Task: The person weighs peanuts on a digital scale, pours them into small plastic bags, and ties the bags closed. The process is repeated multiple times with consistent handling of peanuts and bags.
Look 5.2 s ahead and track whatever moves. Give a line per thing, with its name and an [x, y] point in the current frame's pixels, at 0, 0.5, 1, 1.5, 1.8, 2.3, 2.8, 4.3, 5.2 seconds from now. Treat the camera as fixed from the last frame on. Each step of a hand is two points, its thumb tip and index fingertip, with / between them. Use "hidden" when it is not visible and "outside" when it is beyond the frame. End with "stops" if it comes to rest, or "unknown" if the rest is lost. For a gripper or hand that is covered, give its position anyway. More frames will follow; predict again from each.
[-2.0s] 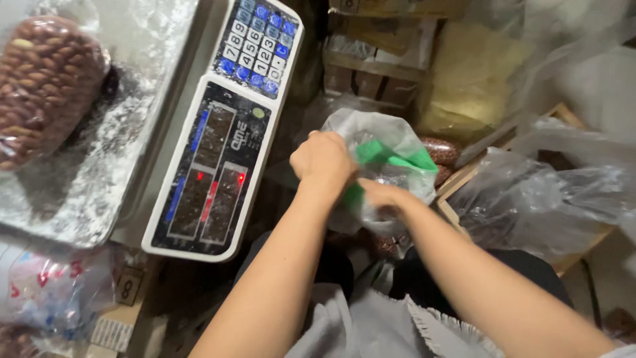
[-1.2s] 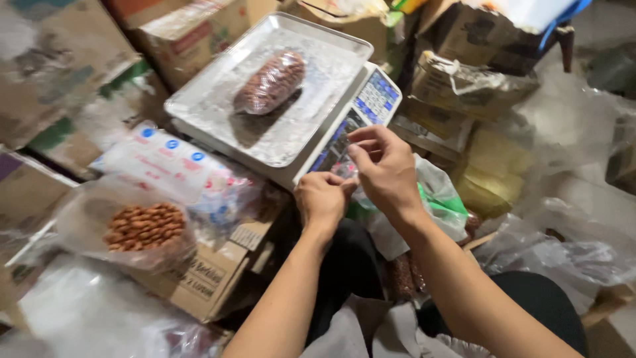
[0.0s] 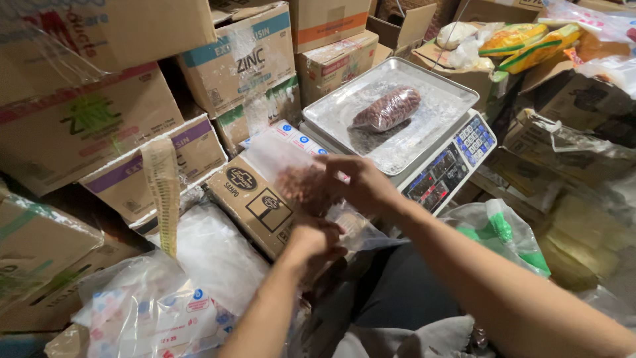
translucent plastic scoop: [296, 181] [380, 122] [424, 103] [456, 79] [493, 53] [557, 125] [542, 215] [521, 227] hidden
small clear plastic peanut bag: [360, 229] [322, 172] [354, 153] [380, 158] [397, 139] [394, 129] [389, 121] [401, 118] [401, 118]
white and green plastic sack: [495, 237] [495, 237] [495, 237] [495, 237] [495, 237] [495, 237] [495, 237] [511, 245] [502, 236]
left hand: [341, 234]/[345, 231] [318, 143]/[317, 145] [369, 132]/[364, 109] [395, 110]/[397, 98] [430, 78]/[430, 70] [418, 73]/[410, 68] [478, 107]/[454, 78] [524, 212]/[497, 191] [498, 178]/[492, 177]
right hand: [326, 180]/[322, 174] [417, 111]/[413, 103] [456, 81]/[446, 80] [447, 54]/[425, 50] [492, 42]/[479, 39] [584, 122]/[601, 124] [569, 225]/[574, 232] [516, 247]/[550, 218] [467, 222]/[473, 217]

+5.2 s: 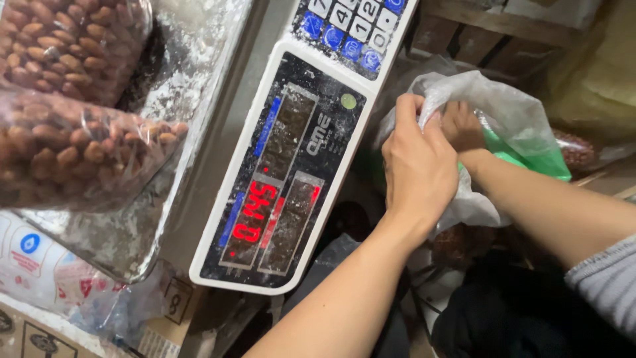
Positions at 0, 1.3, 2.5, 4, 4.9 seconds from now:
small clear plastic peanut bag: [75, 149] [75, 149] [75, 149] [48, 172] [27, 186]
white and green plastic sack: [482, 149] [499, 155] outside outside outside
left hand: [434, 112]/[424, 104] [449, 118]/[428, 94] outside/[417, 316] outside unknown
right hand: [434, 121]/[444, 107] [433, 153]/[421, 148] outside unknown

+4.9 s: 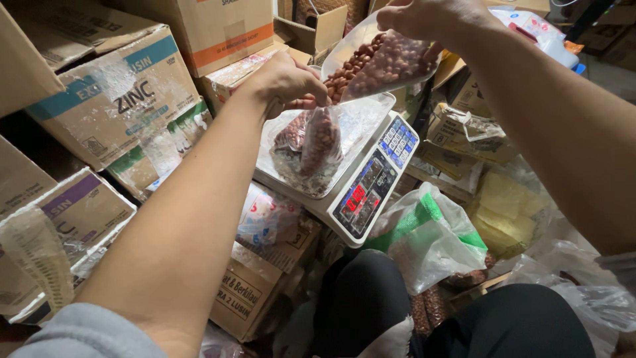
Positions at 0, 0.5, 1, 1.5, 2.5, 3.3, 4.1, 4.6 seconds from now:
translucent plastic scoop: [380, 62] [377, 59] [382, 78] [388, 76] [396, 77] [359, 63] [376, 78] [382, 67]
left hand: [326, 99]/[324, 91] [321, 97]/[324, 87] [321, 90]/[321, 83] [321, 88]/[316, 89] [314, 80]/[317, 78] [311, 76]/[306, 77] [300, 50]/[299, 64] [276, 66]/[298, 91]
right hand: [380, 23]/[390, 12] [378, 21]/[384, 7] [405, 48]/[417, 52] [418, 53]/[419, 62] [425, 36]/[431, 52] [397, 41]/[425, 30] [406, 51]/[418, 53] [413, 39]/[432, 48]

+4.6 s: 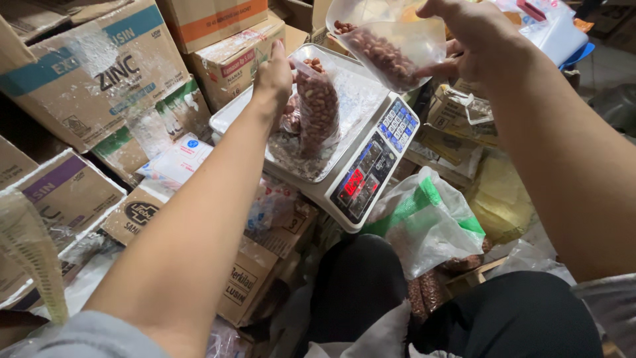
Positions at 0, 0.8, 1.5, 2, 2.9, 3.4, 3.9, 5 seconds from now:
translucent plastic scoop: [388, 42] [218, 222] [184, 240] [195, 254] stops
small clear plastic peanut bag: [317, 107] [315, 110] [315, 110] [315, 110] [330, 121] [403, 219] [405, 252] [394, 218]
left hand: [273, 40]/[296, 68] [146, 174]/[191, 171] [87, 197]/[141, 185] [230, 76]/[233, 77] [329, 68]/[339, 70] [388, 153]/[383, 154] [404, 212]/[401, 203] [409, 220]/[400, 169]
right hand: [421, 11]/[440, 23] [267, 204]/[261, 197] [233, 220]/[232, 205] [329, 59]/[326, 45] [361, 75]/[366, 74] [461, 177]/[455, 169] [458, 229]/[457, 216] [414, 213]/[390, 208]

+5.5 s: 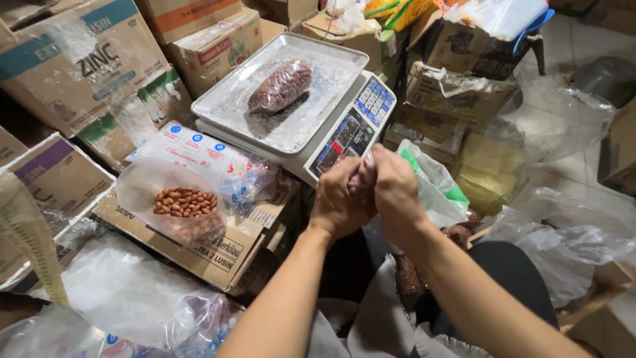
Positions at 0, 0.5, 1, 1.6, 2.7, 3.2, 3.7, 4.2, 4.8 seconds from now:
small clear plastic peanut bag: [362, 184] [358, 195] [376, 166] [371, 187] [368, 196] [367, 211] [374, 188] [407, 144] [388, 177]
left hand: [380, 188]/[367, 171] [375, 190]/[374, 178] [396, 185]/[390, 165] [391, 117]/[408, 122] [382, 137]/[393, 156] [397, 168]/[385, 181] [402, 163]/[408, 154] [365, 110]/[365, 110] [388, 121]/[395, 120]
right hand: [377, 147]/[369, 169] [380, 178]/[365, 207] [395, 95]/[390, 127] [387, 85]/[380, 111] [375, 125]/[376, 89] [393, 178]/[407, 151] [432, 146]/[409, 153] [346, 131]/[337, 134] [391, 138]/[391, 133]

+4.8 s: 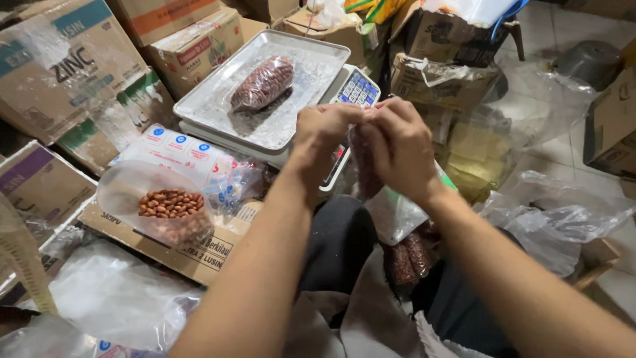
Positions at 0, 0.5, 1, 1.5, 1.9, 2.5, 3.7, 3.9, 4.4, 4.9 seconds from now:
small clear plastic peanut bag: [366, 164] [364, 201] [381, 200] [359, 195] [355, 190] [351, 190] [350, 192] [358, 186] [379, 175] [406, 170]
left hand: [363, 108]/[370, 107] [374, 127]/[373, 124] [370, 149]/[364, 136] [342, 126]/[323, 110] [343, 128]/[320, 103] [363, 134]/[358, 134] [370, 146]/[372, 136] [365, 146]/[374, 140] [379, 150]/[386, 140] [396, 128]/[405, 131]
right hand: [367, 124]/[367, 120] [380, 116]/[376, 129] [367, 142]/[366, 136] [358, 142]/[362, 139] [364, 136]/[357, 134] [371, 145]/[368, 132] [376, 137]/[377, 148] [379, 129]/[379, 141] [396, 115]/[394, 136] [414, 190]/[417, 165]

